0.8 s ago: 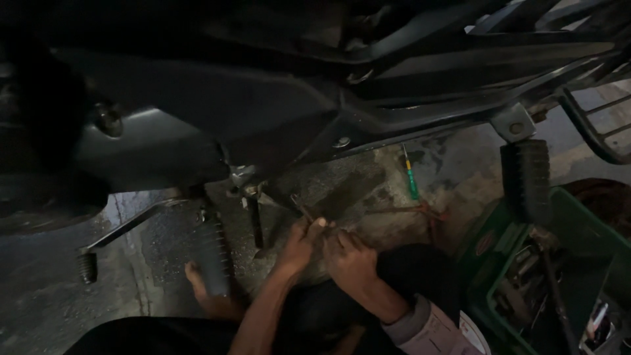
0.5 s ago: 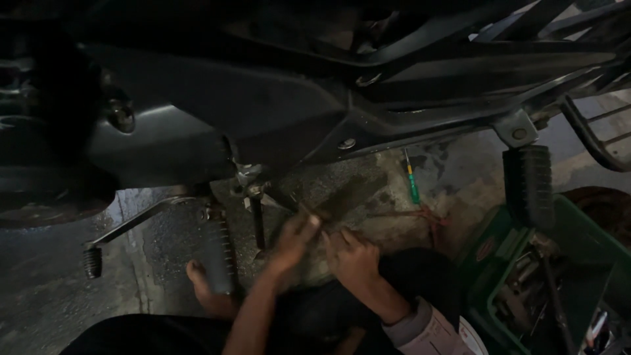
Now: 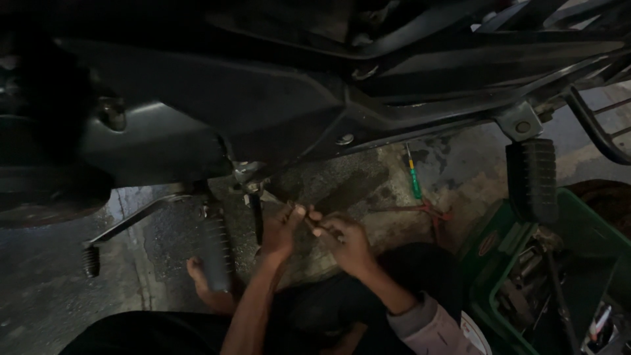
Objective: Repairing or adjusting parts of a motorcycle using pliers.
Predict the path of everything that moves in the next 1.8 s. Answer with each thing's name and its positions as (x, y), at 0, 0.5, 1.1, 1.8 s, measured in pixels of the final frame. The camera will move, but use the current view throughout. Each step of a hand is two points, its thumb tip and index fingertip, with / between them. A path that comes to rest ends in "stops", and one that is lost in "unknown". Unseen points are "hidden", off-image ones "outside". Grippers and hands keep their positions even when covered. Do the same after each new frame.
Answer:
small metal spring with hooked end: (307, 220) (295, 219) (293, 221) (300, 219)
left hand: (302, 206)/(310, 209) (287, 197)/(300, 203) (277, 198)/(294, 199) (291, 206)/(308, 203)
right hand: (315, 232)/(316, 227) (307, 258)/(308, 252) (308, 252)/(308, 243) (331, 222)/(330, 214)

